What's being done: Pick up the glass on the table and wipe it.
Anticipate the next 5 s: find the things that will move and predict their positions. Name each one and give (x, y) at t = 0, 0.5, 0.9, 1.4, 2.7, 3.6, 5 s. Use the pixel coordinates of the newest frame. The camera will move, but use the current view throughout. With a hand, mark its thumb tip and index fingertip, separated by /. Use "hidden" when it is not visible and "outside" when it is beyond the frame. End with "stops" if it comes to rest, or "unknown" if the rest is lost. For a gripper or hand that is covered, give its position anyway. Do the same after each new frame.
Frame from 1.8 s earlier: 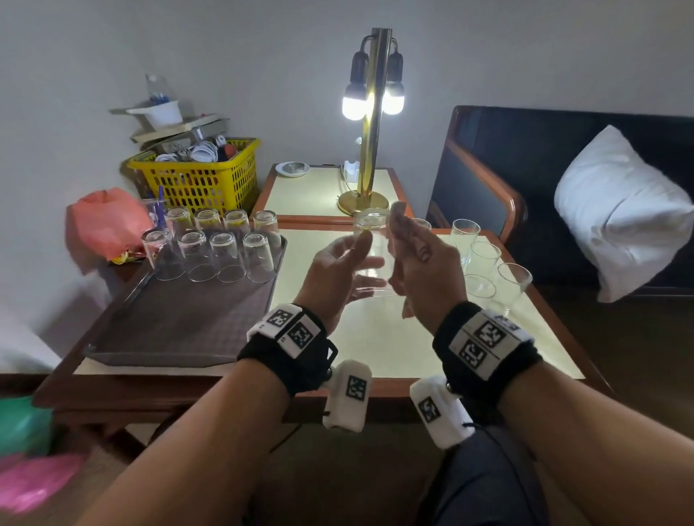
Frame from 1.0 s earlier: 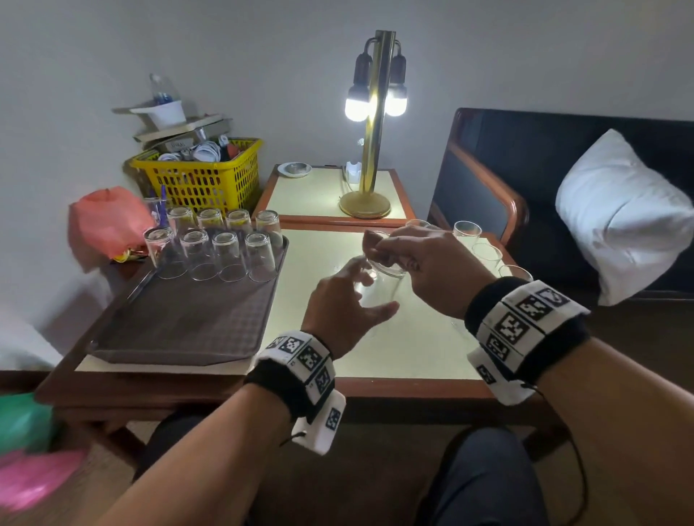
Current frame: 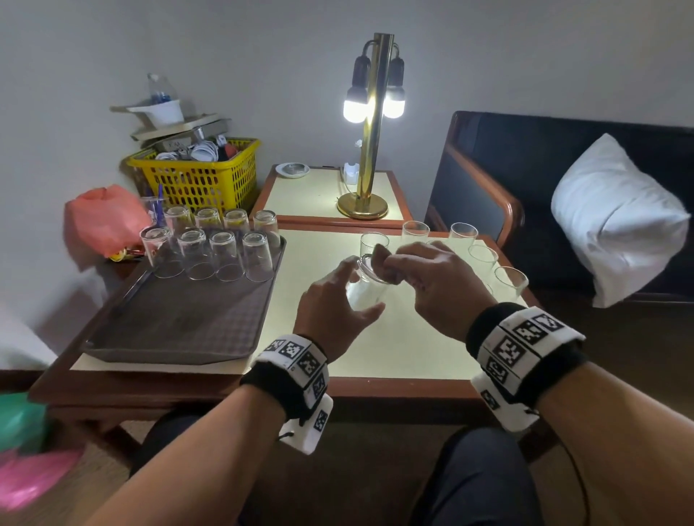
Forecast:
clear drinking glass: (368, 286) (359, 283) (369, 293) (364, 291) (357, 286) (351, 267) (356, 262)
small brownish wiping cloth: (383, 264) (376, 271) (372, 261) (374, 268) (375, 260) (343, 269) (347, 265)
left hand: (385, 302)/(359, 256) (376, 302)/(351, 256) (383, 311)/(363, 264) (377, 310)/(354, 264) (380, 295)/(346, 245) (359, 234)/(330, 250) (358, 239)/(327, 232)
right hand: (410, 278)/(386, 264) (403, 291)/(379, 273) (397, 284)/(378, 262) (403, 287)/(378, 269) (397, 278)/(375, 263) (360, 320)/(333, 268) (367, 307)/(334, 245)

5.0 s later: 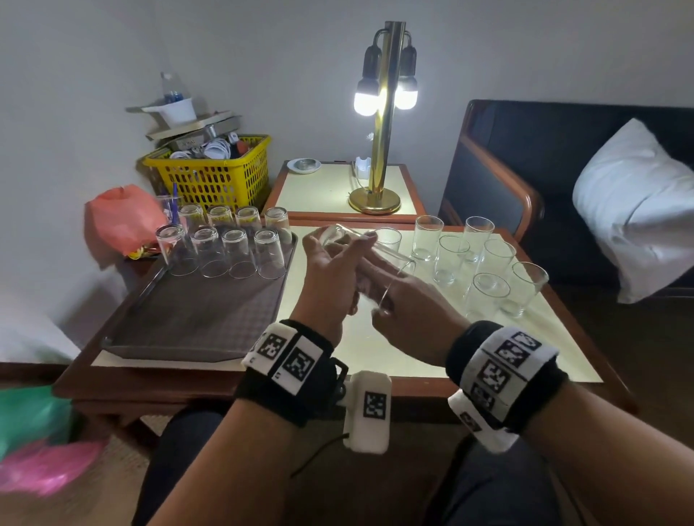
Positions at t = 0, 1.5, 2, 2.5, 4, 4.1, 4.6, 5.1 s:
clear drinking glass: (367, 260) (374, 275) (372, 272) (373, 269) (368, 278) (366, 275) (365, 269) (364, 268)
small brownish wiping cloth: (358, 264) (371, 280) (368, 280) (372, 277) (363, 283) (363, 279) (366, 275) (341, 256)
left hand: (369, 237)/(337, 230) (378, 242)/(343, 236) (376, 243)/(342, 230) (376, 242)/(347, 232) (372, 247)/(344, 245) (374, 245)/(343, 244) stops
right hand: (378, 306)/(344, 243) (385, 322)/(343, 268) (379, 322)/(341, 268) (380, 318)/(344, 266) (370, 330)/(336, 267) (353, 333)/(333, 273) (359, 327)/(336, 265) (356, 325)/(336, 270)

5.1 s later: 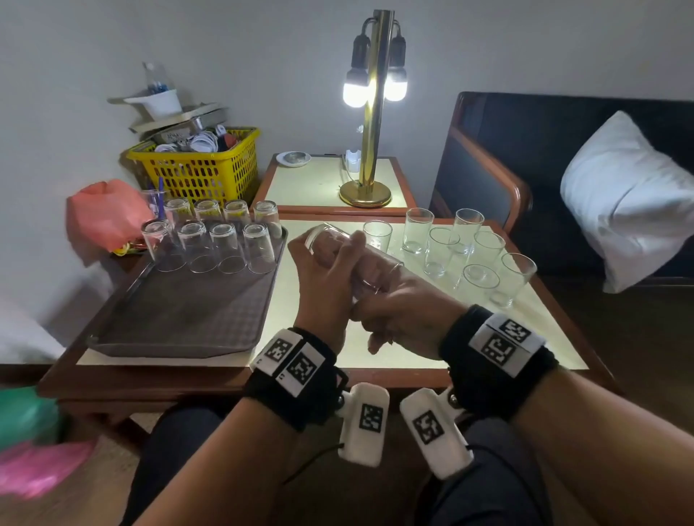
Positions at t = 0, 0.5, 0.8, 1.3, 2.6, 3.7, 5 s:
clear drinking glass: (355, 260) (358, 262) (350, 267) (353, 263) (374, 258) (367, 261) hidden
small brownish wiping cloth: (331, 248) (336, 249) (347, 275) (350, 273) (369, 264) (363, 272) hidden
left hand: (366, 236)/(332, 231) (368, 244)/(336, 228) (351, 241)/(322, 238) (356, 237)/(328, 232) (364, 234)/(344, 239) (370, 234)/(345, 231) unknown
right hand: (347, 317)/(326, 262) (349, 322)/(333, 273) (351, 318)/(314, 261) (349, 317)/(321, 251) (375, 305)/(345, 243) (363, 312)/(338, 250) unknown

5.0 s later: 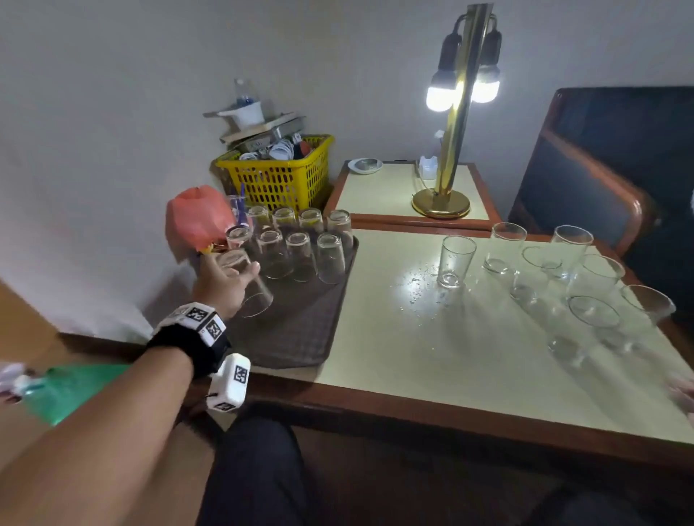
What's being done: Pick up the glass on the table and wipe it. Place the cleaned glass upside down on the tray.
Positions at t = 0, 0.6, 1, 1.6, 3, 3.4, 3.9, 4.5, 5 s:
clear drinking glass: (580, 329) (580, 329) (580, 329) (580, 329) (543, 327) (493, 307) (459, 286) (460, 281) (447, 271)
small brownish wiping cloth: hidden hidden hidden outside (591, 270) (553, 274) (531, 283) (508, 311) (494, 302)

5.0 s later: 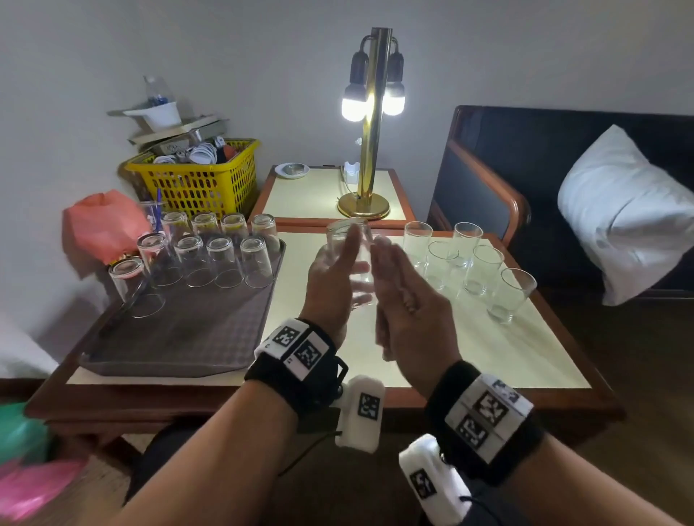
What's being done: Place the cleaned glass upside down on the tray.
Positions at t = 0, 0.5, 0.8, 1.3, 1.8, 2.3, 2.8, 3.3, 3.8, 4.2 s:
clear drinking glass: (351, 264) (365, 267) (359, 263) (363, 267) (378, 273) (388, 284) (383, 290) (372, 283) (361, 272) (371, 272)
small brownish wiping cloth: (387, 287) (402, 277) (397, 278) (402, 279) (410, 275) (421, 262) (417, 264) (404, 275) (394, 279) (405, 277)
left hand: (356, 224)/(368, 245) (374, 230)/(384, 251) (363, 229)/(380, 252) (374, 235)/(380, 254) (384, 240)/(380, 253) (390, 253)/(388, 266) (378, 252)/(387, 269) (375, 245)/(384, 266) (353, 235)/(371, 257) (370, 244)/(368, 256)
right hand: (386, 268)/(384, 238) (397, 262)/(401, 230) (390, 275)/(401, 235) (397, 270)/(406, 236) (403, 264)/(412, 235) (406, 262)/(416, 233) (401, 264)/(413, 236) (391, 270)/(403, 236) (385, 270)/(397, 234) (391, 268)/(403, 234)

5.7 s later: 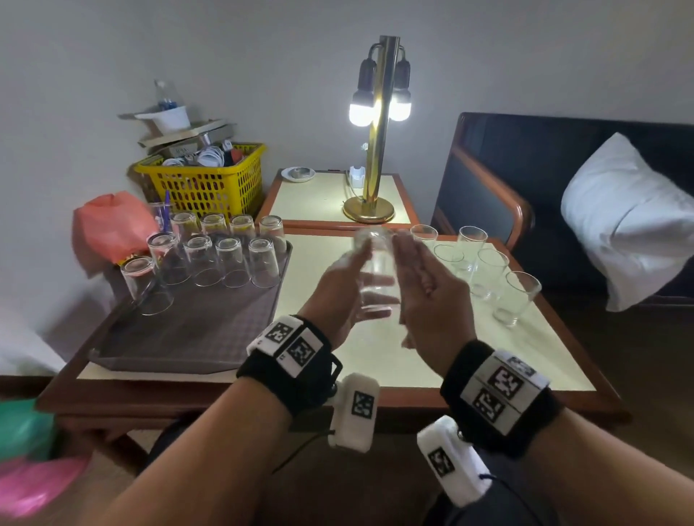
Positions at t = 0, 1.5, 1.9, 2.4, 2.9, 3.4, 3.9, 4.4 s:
clear drinking glass: (376, 272) (357, 268) (384, 277) (365, 268) (352, 269) (351, 266) (367, 270) (376, 275)
small brownish wiping cloth: (411, 267) (395, 280) (414, 266) (397, 271) (386, 276) (387, 280) (399, 277) (405, 268)
left hand: (374, 235)/(386, 258) (370, 233)/(370, 248) (389, 249)/(388, 265) (362, 233)/(374, 255) (355, 236)/(368, 255) (367, 236)/(366, 254) (376, 243)/(374, 257) (381, 250)/(374, 256)
right hand: (400, 261)/(408, 231) (390, 272)/(399, 240) (403, 257)/(412, 230) (391, 256)/(397, 232) (378, 270)/(385, 240) (381, 273)/(390, 242) (393, 260)/(399, 237) (395, 256)/(408, 232)

